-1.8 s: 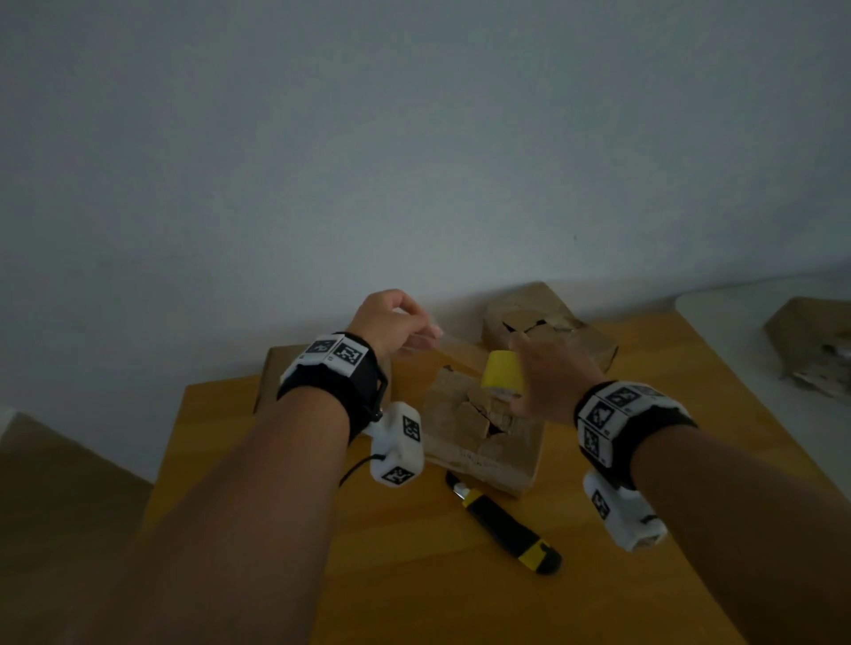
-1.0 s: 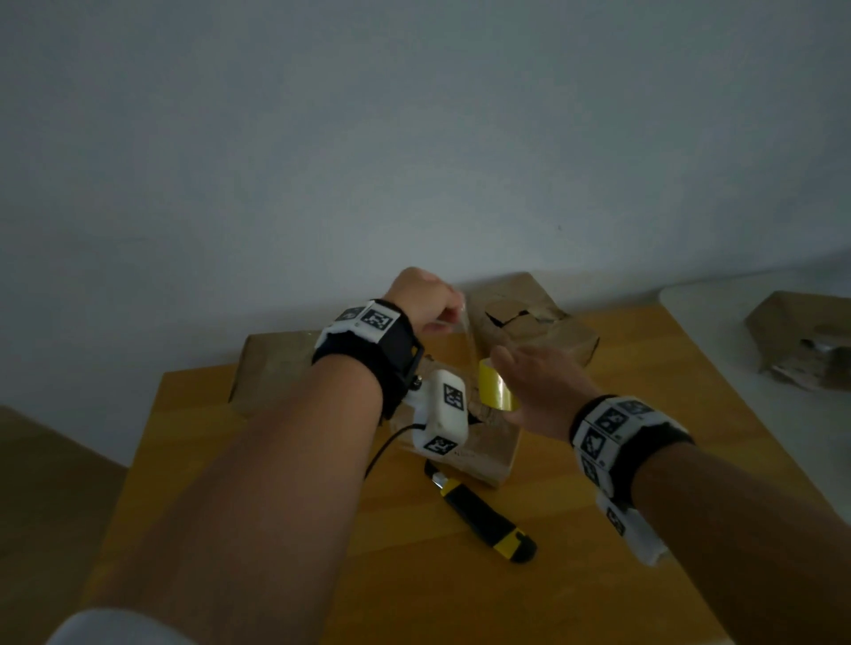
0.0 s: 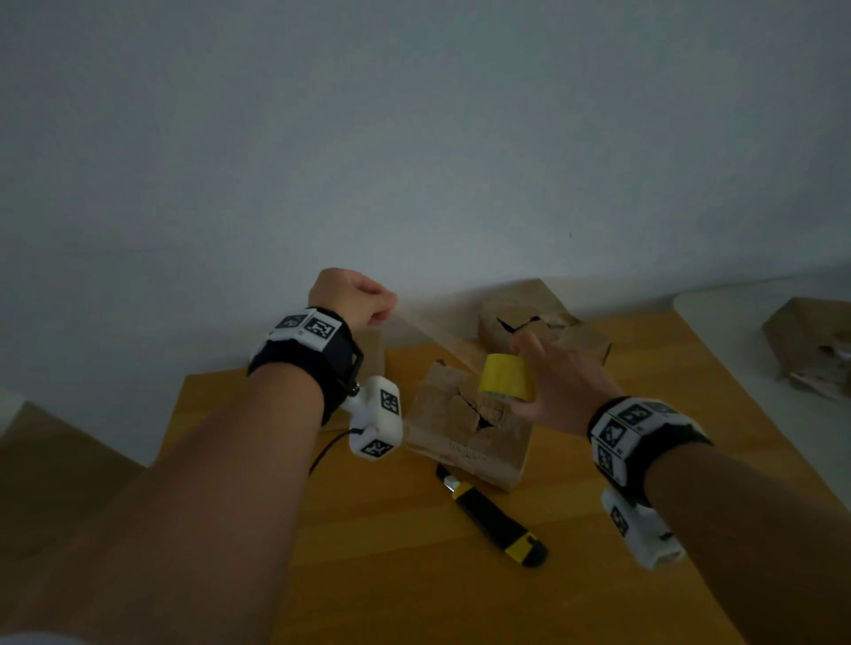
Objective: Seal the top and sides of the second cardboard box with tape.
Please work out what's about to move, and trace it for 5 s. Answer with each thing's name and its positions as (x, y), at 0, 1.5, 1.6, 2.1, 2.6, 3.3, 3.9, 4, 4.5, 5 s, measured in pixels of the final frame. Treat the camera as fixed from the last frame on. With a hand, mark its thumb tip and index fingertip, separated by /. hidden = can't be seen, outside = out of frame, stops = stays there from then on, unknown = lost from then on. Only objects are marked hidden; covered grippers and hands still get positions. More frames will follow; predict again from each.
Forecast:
yellow tape roll: (508, 378) hidden hidden hidden hidden (566, 498) (567, 471) (567, 466) (567, 444) (561, 463)
small cardboard box: (469, 424) (469, 424) (469, 424) (469, 424) (469, 424) (478, 422) (477, 407) stops
left hand: (398, 300)/(391, 301) (421, 384)/(415, 384) (422, 383)/(415, 384) (434, 355)/(435, 359) (446, 357)/(443, 360) (450, 366)/(433, 356) (443, 369)/(432, 350) (450, 361)/(440, 343) (504, 409)/(463, 394) (489, 414)/(465, 394)
right hand: (503, 401)/(516, 354) (527, 438)/(497, 419) (524, 437)/(491, 422) (519, 444)/(490, 424) (521, 460)/(521, 449) (512, 461)/(504, 448) (519, 436)/(496, 424) (519, 437)/(490, 417) (523, 416)/(539, 418) (541, 421)/(553, 430)

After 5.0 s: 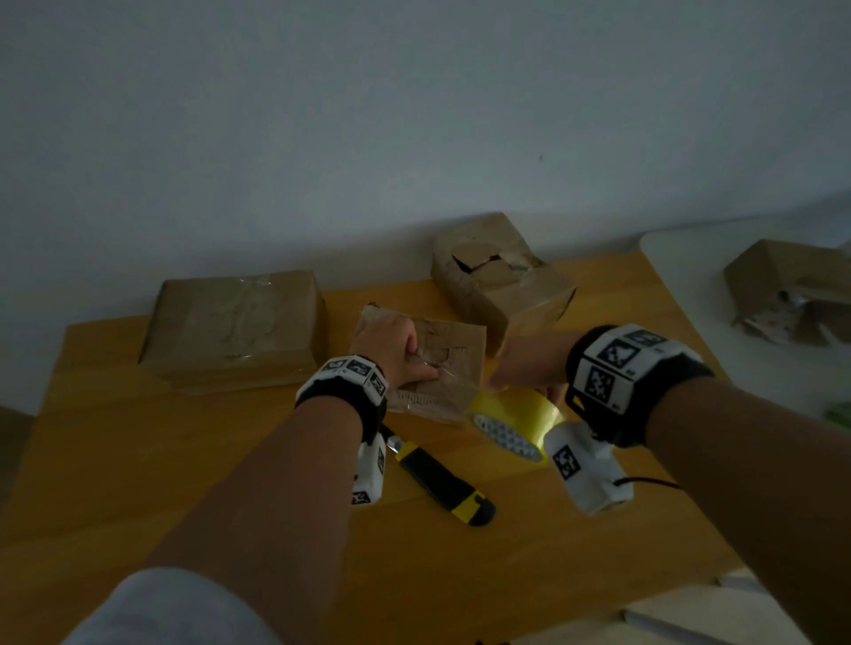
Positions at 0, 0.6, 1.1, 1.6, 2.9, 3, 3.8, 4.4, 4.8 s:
yellow tape roll: (515, 423) (506, 433) (449, 433) (396, 427) (353, 407) (353, 407) (360, 419) (344, 426) (335, 431)
small cardboard box: (428, 362) (427, 358) (408, 329) (406, 314) (370, 340) stops
black and yellow utility knife: (439, 479) (439, 479) (439, 479) (439, 479) (411, 475) (411, 461) (378, 388) (359, 391) (358, 394)
left hand: (438, 369)/(411, 348) (447, 372)/(412, 343) (372, 313)/(382, 313) (407, 388)/(380, 385) (372, 374)/(354, 373) (372, 374)/(354, 373) (382, 379)/(358, 401) (350, 386)/(321, 400) (344, 386)/(317, 409)
right hand: (496, 381)/(508, 389) (477, 384)/(519, 393) (424, 372)/(430, 333) (407, 363)/(421, 301) (415, 502)/(416, 453) (415, 484)/(413, 444) (390, 386)/(398, 396) (375, 388)/(384, 407) (373, 395)/(382, 408)

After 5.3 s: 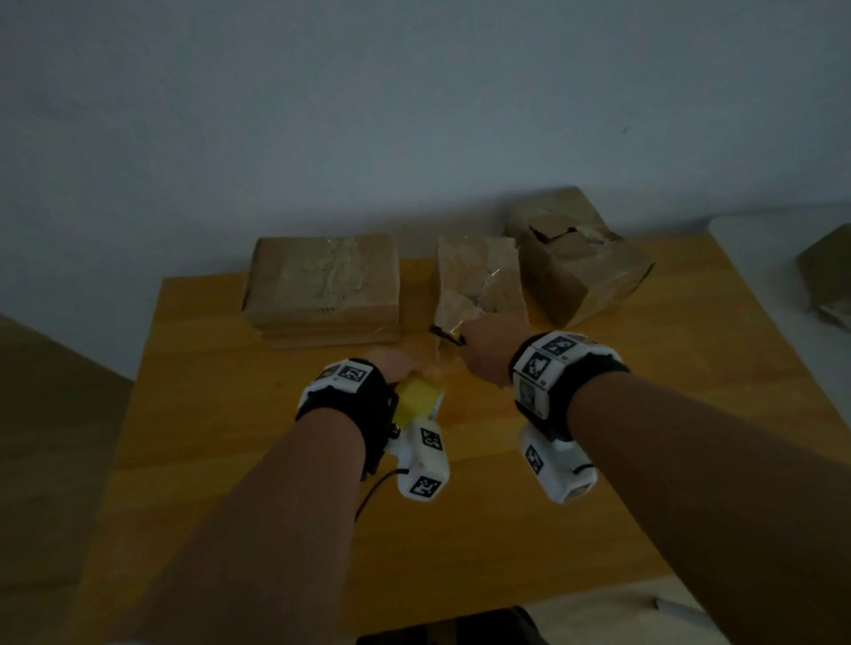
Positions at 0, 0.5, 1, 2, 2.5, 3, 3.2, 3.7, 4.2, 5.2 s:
yellow tape roll: (419, 400) (390, 391) (398, 373) (456, 266) (481, 264) (495, 330) (496, 342) (491, 346) (488, 344) (588, 348)
small cardboard box: (480, 286) (480, 286) (480, 278) (506, 313) (506, 313) (506, 313) (506, 313) (506, 313) (487, 313) (476, 311)
black and yellow utility knife: (456, 339) (462, 391) (499, 416) stops
left hand: (417, 361)/(405, 372) (411, 356)/(398, 369) (422, 340)/(412, 346) (431, 224)/(433, 224) (447, 248)/(437, 261) (406, 312)/(407, 315) (411, 327)/(411, 337) (415, 329)/(410, 343) (438, 328)/(427, 336) (412, 359)/(416, 362)
right hand: (468, 346)/(471, 353) (464, 398)/(475, 396) (471, 349)/(447, 325) (484, 327)/(476, 265) (491, 294)/(492, 258) (489, 328)/(467, 268) (479, 349)/(451, 302) (459, 347)/(440, 309) (450, 346)/(434, 304) (560, 350)/(547, 308)

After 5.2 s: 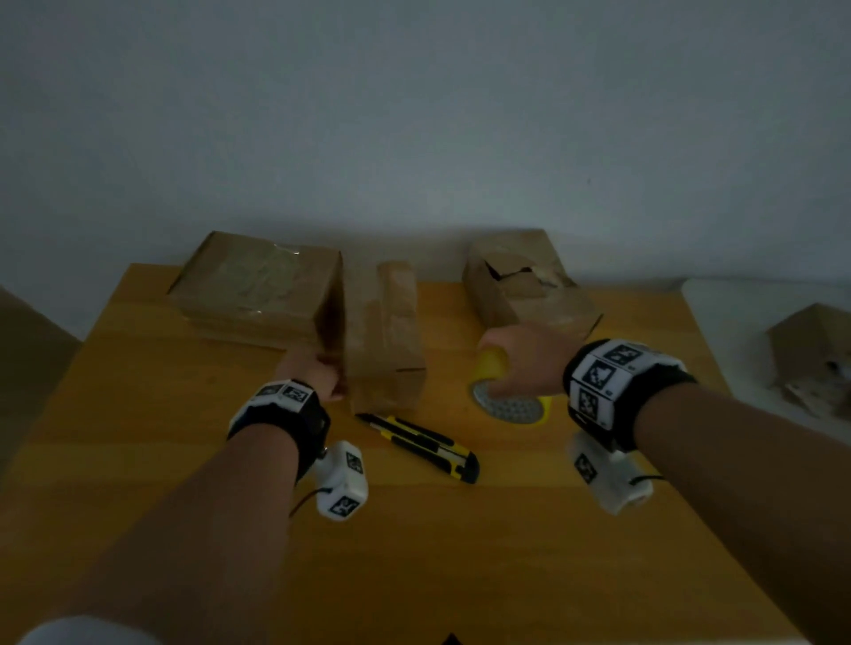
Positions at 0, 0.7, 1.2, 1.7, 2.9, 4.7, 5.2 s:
yellow tape roll: (508, 390) (515, 402) (510, 370) (481, 365) (472, 324) (494, 328) (542, 388)
small cardboard box: (383, 334) (450, 311) (454, 319) (432, 335) (440, 361) stops
left hand: (341, 375)/(345, 379) (432, 313)/(391, 327) (451, 338)/(403, 329) (414, 376)/(393, 353) (472, 288)/(469, 279) (444, 290)/(438, 297) (391, 322)/(370, 315)
right hand: (476, 387)/(478, 343) (499, 383)/(464, 321) (509, 348)/(504, 337) (494, 363)/(487, 362) (470, 336)/(477, 269) (481, 353)/(505, 312) (497, 391)/(514, 346)

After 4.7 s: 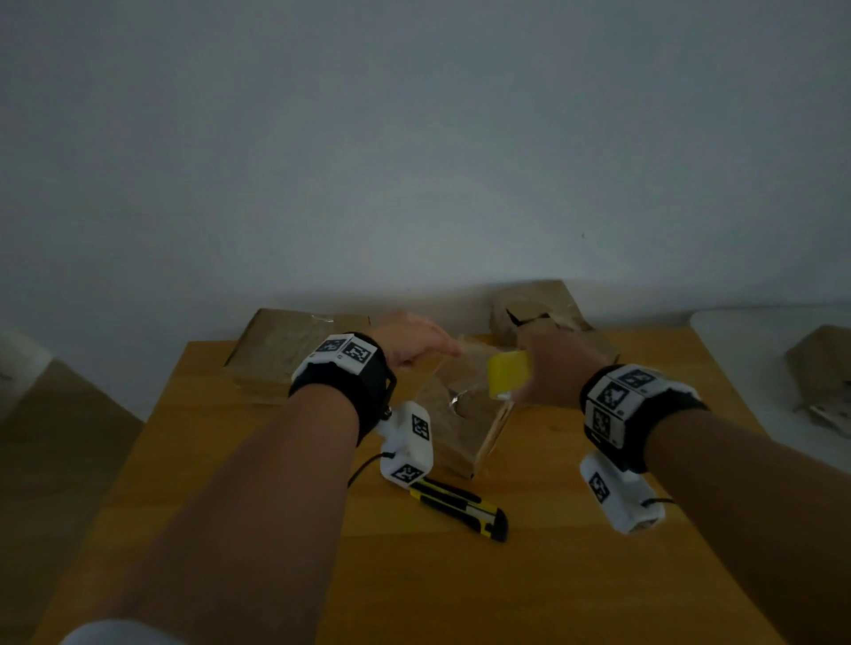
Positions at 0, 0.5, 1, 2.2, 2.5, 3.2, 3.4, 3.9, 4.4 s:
yellow tape roll: (511, 374) (561, 425) (550, 473) (545, 445) (570, 451) (595, 473) (599, 485) (607, 481) (595, 465)
small cardboard box: (463, 410) (463, 410) (463, 410) (482, 396) (484, 394) (481, 399) (485, 404) (479, 394) (474, 390)
left hand: (462, 344)/(457, 350) (418, 376)/(399, 370) (386, 388)/(391, 386) (522, 425)/(513, 431) (519, 428)/(516, 432) (513, 435)/(510, 406) (510, 423)/(508, 408) (545, 409)/(547, 414) (576, 445)/(568, 444)
right hand: (501, 397)/(519, 358) (519, 431)/(530, 388) (509, 477)/(476, 420) (538, 468)/(544, 417) (550, 458)/(569, 420) (588, 489)/(584, 429) (593, 505)/(584, 444) (609, 500)/(596, 439) (600, 489)/(593, 445)

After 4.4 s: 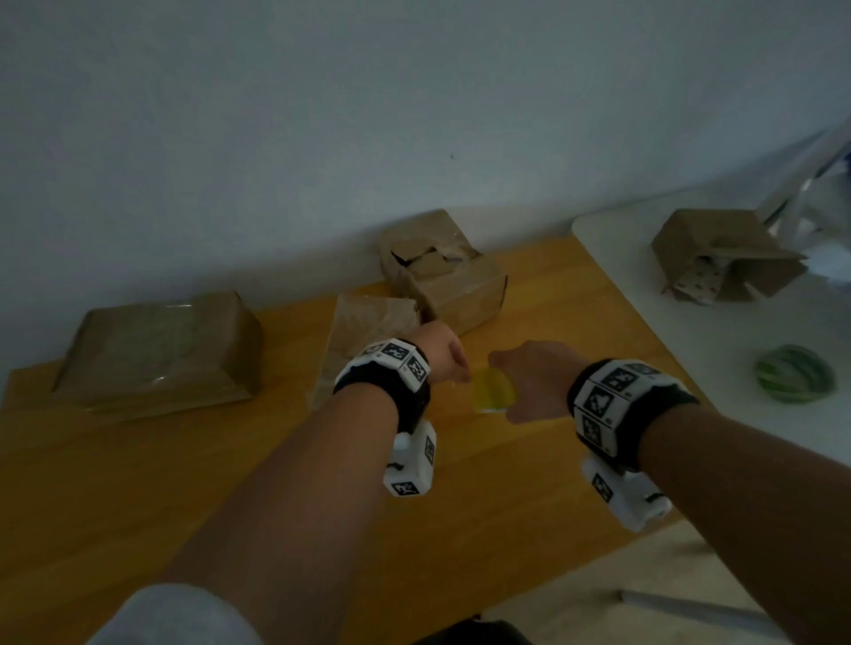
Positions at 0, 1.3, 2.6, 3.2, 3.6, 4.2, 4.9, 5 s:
yellow tape roll: (495, 390) (433, 409) (364, 360) (311, 347) (360, 375) (376, 392) (376, 379) (380, 381)
small cardboard box: (364, 346) (372, 367) (346, 344) (325, 344) (330, 348) (334, 352) (334, 340) (341, 341)
left hand: (474, 375)/(468, 376) (344, 390)/(319, 356) (306, 355)/(310, 329) (304, 390)/(317, 336) (308, 396)/(326, 326) (302, 388)/(331, 329) (364, 391)/(328, 309) (359, 397)/(332, 307)
right hand: (501, 411)/(492, 371) (410, 421)/(435, 396) (344, 366)/(362, 329) (313, 365)/(317, 315) (348, 381)/(363, 361) (365, 404)/(375, 367) (375, 394)/(381, 353) (377, 396)/(385, 353)

